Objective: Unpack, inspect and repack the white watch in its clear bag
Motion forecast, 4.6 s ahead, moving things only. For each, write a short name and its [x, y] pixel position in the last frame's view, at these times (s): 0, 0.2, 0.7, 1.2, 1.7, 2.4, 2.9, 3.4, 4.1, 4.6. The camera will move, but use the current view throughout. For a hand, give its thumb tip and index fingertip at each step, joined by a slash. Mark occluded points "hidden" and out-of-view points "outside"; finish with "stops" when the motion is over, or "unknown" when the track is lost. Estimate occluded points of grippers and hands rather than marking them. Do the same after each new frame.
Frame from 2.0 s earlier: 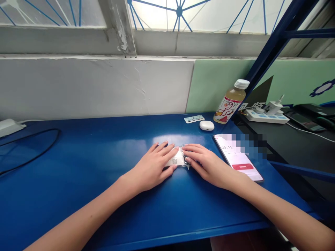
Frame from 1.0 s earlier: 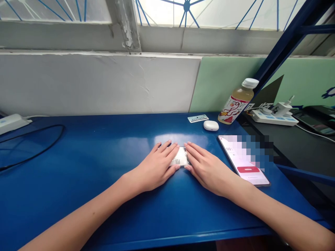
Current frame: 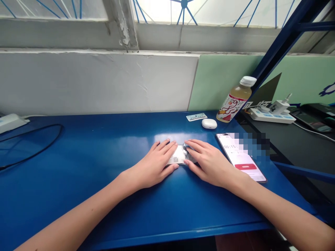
clear plastic bag with white card and round tag: [177, 155] [177, 155] [178, 155] [181, 151] [185, 154] [183, 162] [182, 159] [180, 159] [178, 156] [178, 155]
white wristwatch: hidden hidden hidden [183, 148] [187, 149] [184, 157] [183, 154] stops
left hand: [178, 166]/[180, 146] [178, 166]/[179, 146] [178, 164]/[181, 146] [174, 159]/[184, 144] [177, 150]/[176, 150] [168, 151]/[172, 153] [168, 155]/[172, 153] [174, 174]/[179, 142] [174, 171]/[173, 145] [173, 171]/[173, 147]
right hand: [187, 161]/[185, 151] [188, 159]/[184, 152] [198, 151]/[184, 144] [198, 147]/[193, 146] [195, 141]/[190, 141] [187, 180]/[185, 143] [189, 175]/[185, 142] [188, 172]/[184, 144] [192, 167]/[185, 143] [190, 167]/[185, 144]

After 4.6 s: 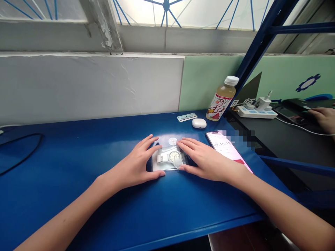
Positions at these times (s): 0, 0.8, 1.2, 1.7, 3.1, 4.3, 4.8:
left hand: [163, 175]/[164, 149] [164, 173]/[164, 148] [164, 173]/[164, 148] [165, 175]/[164, 149] [162, 157]/[164, 160] [165, 171]/[166, 147] [166, 171]/[168, 150]
right hand: [180, 170]/[175, 146] [181, 170]/[175, 145] [180, 169]/[174, 146] [181, 169]/[176, 145] [186, 154]/[175, 143] [178, 166]/[175, 152] [187, 160]/[171, 152]

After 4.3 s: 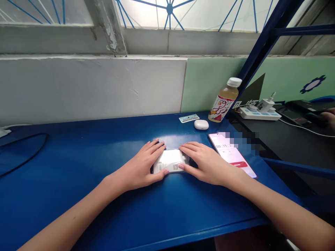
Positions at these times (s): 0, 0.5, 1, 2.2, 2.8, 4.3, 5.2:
clear plastic bag with white card and round tag: [170, 161] [170, 162] [168, 159] [166, 157] [169, 159] [162, 152] [161, 151]
white wristwatch: hidden hidden hidden hidden hidden [195, 129] [169, 136]
left hand: [167, 172]/[168, 147] [168, 171]/[171, 150] [161, 168]/[165, 148] [167, 167]/[166, 148] [170, 170]/[169, 151] [164, 162]/[162, 144] [161, 151]/[164, 142]
right hand: [180, 166]/[177, 152] [189, 160]/[174, 152] [189, 156]/[182, 159] [185, 159]/[184, 156] [183, 165]/[181, 161] [204, 132]/[194, 125] [154, 140]/[162, 137]

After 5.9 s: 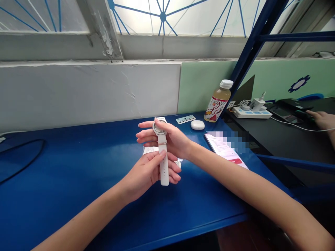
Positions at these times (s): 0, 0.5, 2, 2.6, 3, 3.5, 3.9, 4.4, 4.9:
white wristwatch: [160, 130] [160, 130] [162, 131] [162, 129] [167, 124] [160, 128] [159, 131] [162, 138] [164, 139]
left hand: [169, 150]/[177, 161] [167, 149]/[176, 157] [168, 148]/[174, 151] [171, 152]/[181, 161] [160, 144]/[183, 159] [165, 145]/[170, 141] [163, 145]/[171, 146] [167, 148]/[175, 157] [169, 148]/[176, 158]
right hand: [153, 119]/[140, 126] [153, 122]/[140, 128] [157, 116]/[155, 122] [154, 127]/[144, 123] [170, 112]/[154, 114] [149, 126]/[155, 128] [147, 129]/[149, 131] [152, 123]/[142, 127] [153, 122]/[140, 127]

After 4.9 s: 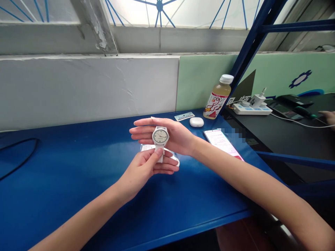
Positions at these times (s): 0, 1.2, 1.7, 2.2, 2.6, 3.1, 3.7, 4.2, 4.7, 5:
clear plastic bag with white card and round tag: [156, 151] [156, 151] [160, 152] [160, 151] [160, 152] [159, 153] [161, 153] stops
white wristwatch: [161, 137] [171, 148] [183, 142] [176, 146] [170, 148] hidden hidden hidden hidden hidden
left hand: [166, 147]/[174, 157] [166, 159]/[165, 136] [163, 160]/[162, 141] [162, 159]/[161, 142] [163, 160]/[161, 143] [162, 162]/[161, 144] [162, 161]/[161, 144] [164, 164]/[163, 145] stops
right hand: [149, 119]/[135, 125] [174, 153]/[168, 147] [186, 142]/[180, 140] [180, 149]/[171, 145] [176, 151]/[171, 150] [177, 153]/[174, 155] [179, 152]/[173, 151] [173, 164]/[171, 160] [177, 152]/[175, 149] [175, 155]/[169, 149]

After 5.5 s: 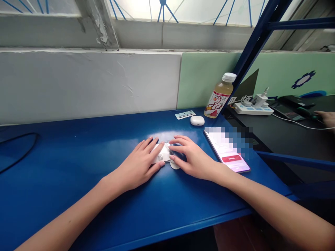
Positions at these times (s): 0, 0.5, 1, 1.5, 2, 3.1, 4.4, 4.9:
clear plastic bag with white card and round tag: [161, 153] [161, 153] [161, 154] [161, 152] [165, 154] [170, 159] [168, 158] [168, 156]
left hand: [164, 163]/[166, 144] [165, 163]/[167, 144] [165, 163]/[166, 145] [165, 162]/[161, 143] [164, 164]/[167, 139] [157, 147]/[156, 147] [166, 171]/[165, 142] [165, 174]/[164, 141]
right hand: [172, 157]/[166, 153] [172, 159]/[164, 153] [169, 164]/[165, 156] [182, 150]/[167, 144] [178, 145]/[171, 143] [179, 144]/[175, 139] [174, 177]/[171, 140] [175, 175]/[171, 139]

